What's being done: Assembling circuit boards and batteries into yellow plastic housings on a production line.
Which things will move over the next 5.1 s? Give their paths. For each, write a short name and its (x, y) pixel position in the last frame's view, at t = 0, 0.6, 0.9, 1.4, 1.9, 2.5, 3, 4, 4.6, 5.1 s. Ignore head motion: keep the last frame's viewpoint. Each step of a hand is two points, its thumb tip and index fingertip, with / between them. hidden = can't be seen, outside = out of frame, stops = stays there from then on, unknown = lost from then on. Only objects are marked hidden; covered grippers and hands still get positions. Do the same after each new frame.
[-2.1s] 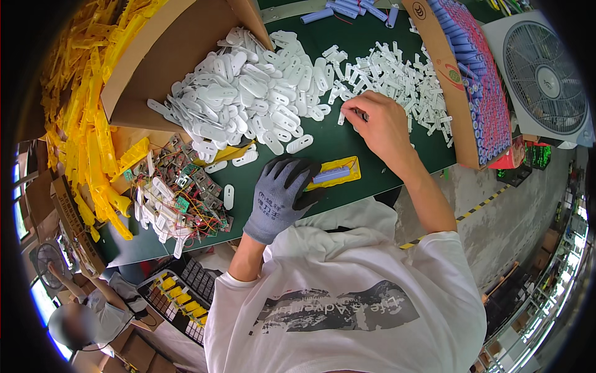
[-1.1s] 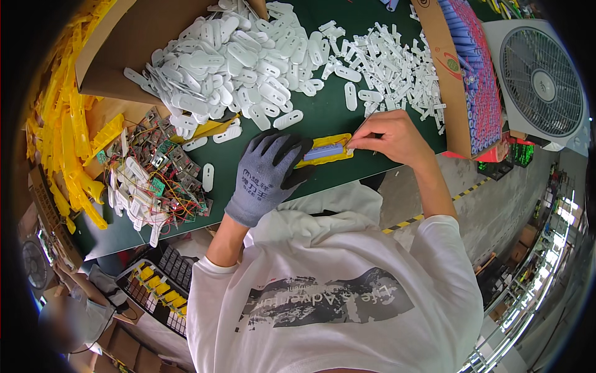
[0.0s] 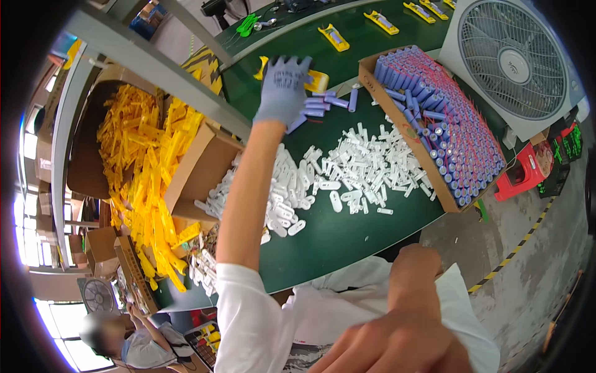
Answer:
yellow plastic housing: (303, 78) (261, 76) (269, 82) (266, 75) stops
yellow plastic housing: (187, 234) (187, 234) (187, 234) (187, 234) (187, 234) (187, 234) (186, 230) (226, 285) (209, 276) (231, 248)
purple cylindrical battery: (296, 123) (296, 123) (296, 123) (296, 123) (310, 175) (326, 237) (359, 203) (362, 167) stops
left hand: (294, 86)/(307, 66) (262, 79)/(274, 73) (268, 81)/(274, 75) (310, 96)/(309, 77) (304, 119)/(294, 108) (304, 262)/(293, 237) (190, 237)/(181, 222) (235, 290)/(215, 291) (219, 279)/(196, 278) (228, 263)/(221, 241)
right hand: outside (528, 277)/(286, 295) (492, 328)/(355, 341) outside/(376, 358) (344, 233)/(341, 221) (328, 246)/(323, 235) (346, 204)/(352, 204) (206, 241)/(209, 233) (178, 241)/(173, 223) (260, 237)/(256, 222)

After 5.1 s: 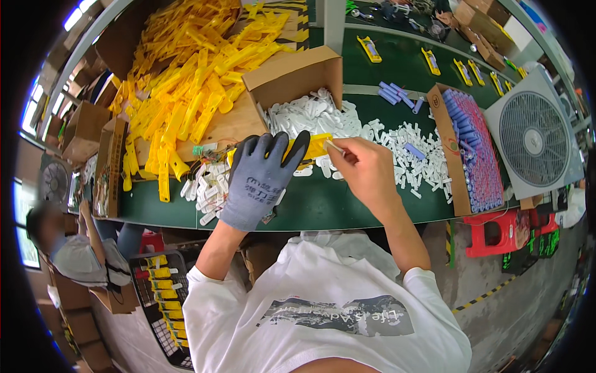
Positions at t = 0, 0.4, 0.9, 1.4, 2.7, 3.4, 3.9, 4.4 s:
yellow plastic housing: (303, 149) (333, 172) (324, 144) (315, 130) (304, 138) (351, 180) (354, 182) (354, 183)
green circuit board with wires: hidden (357, 202) (366, 201) (374, 199) (383, 188) (355, 172) (362, 177) (356, 177)
left hand: (284, 166)/(302, 135) (311, 184)/(334, 161) (334, 156)/(327, 143) (323, 137)/(322, 125) (309, 141)/(297, 129) (348, 176)/(349, 175) (343, 172)/(352, 175) (343, 173)/(354, 176)
right hand: (333, 155)/(337, 140) (345, 177)/(329, 164) (352, 167)/(341, 160) (359, 202)/(360, 183) (383, 194)/(379, 178) (363, 175)/(359, 172) stops

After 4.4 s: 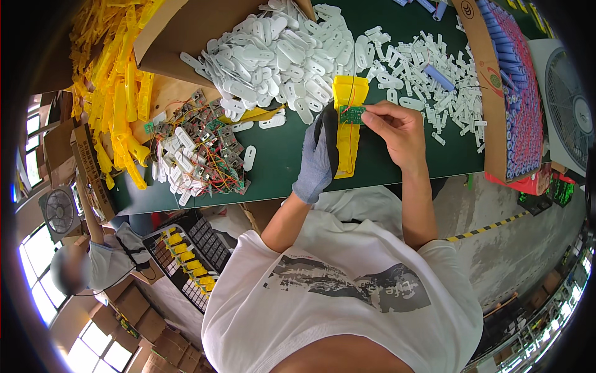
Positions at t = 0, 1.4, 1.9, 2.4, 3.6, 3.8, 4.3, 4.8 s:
yellow plastic housing: (347, 129) (345, 128) (344, 130) (339, 134) (359, 138) (361, 138) (367, 138) (356, 140)
purple cylindrical battery: (439, 78) (439, 78) (439, 78) (439, 78) (439, 78) (439, 78) (407, 120) (373, 141)
green circuit board with wires: (351, 115) (343, 114) (344, 113) (339, 122) hidden hidden hidden hidden
left hand: (331, 113)/(348, 111) (333, 128)/(331, 106) (333, 120)/(341, 105) (319, 134)/(318, 114) (341, 152)/(349, 135) (344, 147)/(347, 137) (351, 150)/(356, 132) (347, 152)/(352, 134)
right hand: (363, 118)/(360, 109) (355, 114)/(358, 111) (356, 116)/(359, 117) (349, 125)/(355, 125) (385, 155)/(383, 126) (399, 145)/(400, 119) (404, 129)/(407, 115) (378, 151)/(378, 139)

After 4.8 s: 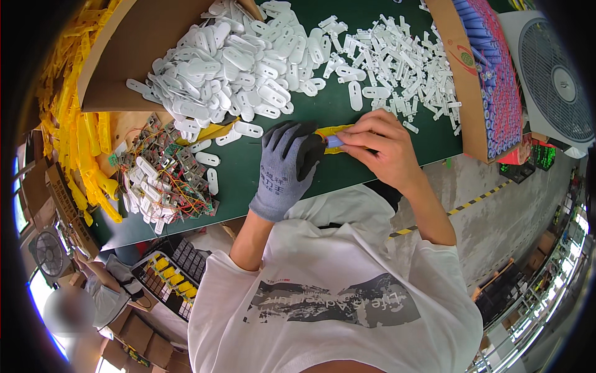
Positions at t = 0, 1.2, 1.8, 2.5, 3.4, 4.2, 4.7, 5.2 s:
yellow plastic housing: (321, 142) (332, 145) (330, 145) (292, 159) (297, 134) stops
purple cylindrical battery: (339, 141) (343, 146) (345, 145) (319, 170) hidden hidden hidden hidden
green circuit board with wires: hidden hidden hidden (282, 152) (296, 118) (297, 124) stops
small white plastic clip: (411, 127) (406, 132) (372, 142) (344, 187) hidden hidden hidden hidden
white oval plastic cover: (355, 95) (355, 95) (355, 95) (355, 95) (337, 111) (319, 120) (309, 121) (310, 122)
left hand: (314, 155)/(316, 137) (321, 158)/(318, 140) (323, 159)/(325, 138) (286, 201)/(249, 180) (298, 131)/(285, 107) (301, 130)/(292, 110) (300, 134)/(292, 112) (301, 135)/(294, 117)
right hand: (347, 149)/(345, 138) (413, 131)/(418, 130) (373, 156)/(378, 155) (333, 186)/(348, 174) (335, 120)/(340, 112) (312, 133)/(315, 118) (309, 135)/(309, 112) (312, 134)/(311, 114)

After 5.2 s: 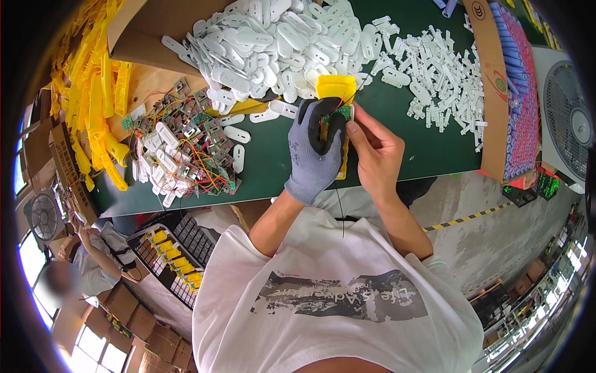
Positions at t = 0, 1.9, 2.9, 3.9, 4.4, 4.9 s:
yellow plastic housing: (337, 126) outside stops
yellow plastic housing: hidden hidden (109, 205) (157, 99) (248, 119) (324, 83)
left hand: (339, 124)/(335, 105) (281, 166)/(264, 104) (129, 198)/(125, 189) (195, 107)/(186, 82) (266, 122)/(274, 96) (353, 116)/(355, 99)
right hand: (350, 126)/(352, 105) (403, 131)/(400, 125) (181, 138)/(185, 119) (330, 83)/(318, 58) (327, 115)/(325, 97) (365, 142)/(369, 122)

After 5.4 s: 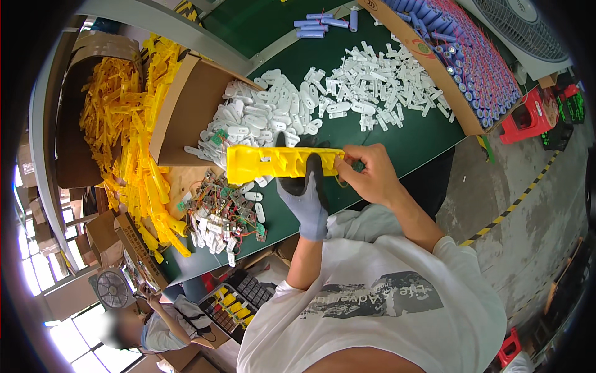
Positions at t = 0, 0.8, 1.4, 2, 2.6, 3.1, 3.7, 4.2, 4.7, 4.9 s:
yellow plastic housing: (282, 162) (270, 139) (327, 151) (330, 152) (329, 151) (330, 150) (327, 165) (338, 162) stops
green circuit board with wires: hidden (351, 152) (327, 140) (324, 140) (323, 139) (324, 138) (313, 166) hidden hidden hidden
left hand: (312, 162)/(294, 149) (297, 154)/(257, 128) (308, 149)/(315, 132) (319, 150)/(314, 136) (312, 149)/(318, 140) (317, 149)/(320, 139) (321, 190)/(289, 179) (337, 176)/(335, 155) (329, 180)/(327, 168) (331, 178)/(329, 167)
right hand: (337, 166)/(343, 167) (357, 160)/(345, 144) (333, 140)/(330, 132) (328, 140)/(335, 130) (330, 137)/(335, 138) (332, 136)/(337, 136) (359, 173)/(347, 137) (362, 171)/(346, 139) (367, 171)/(351, 143) (378, 133)/(379, 124)

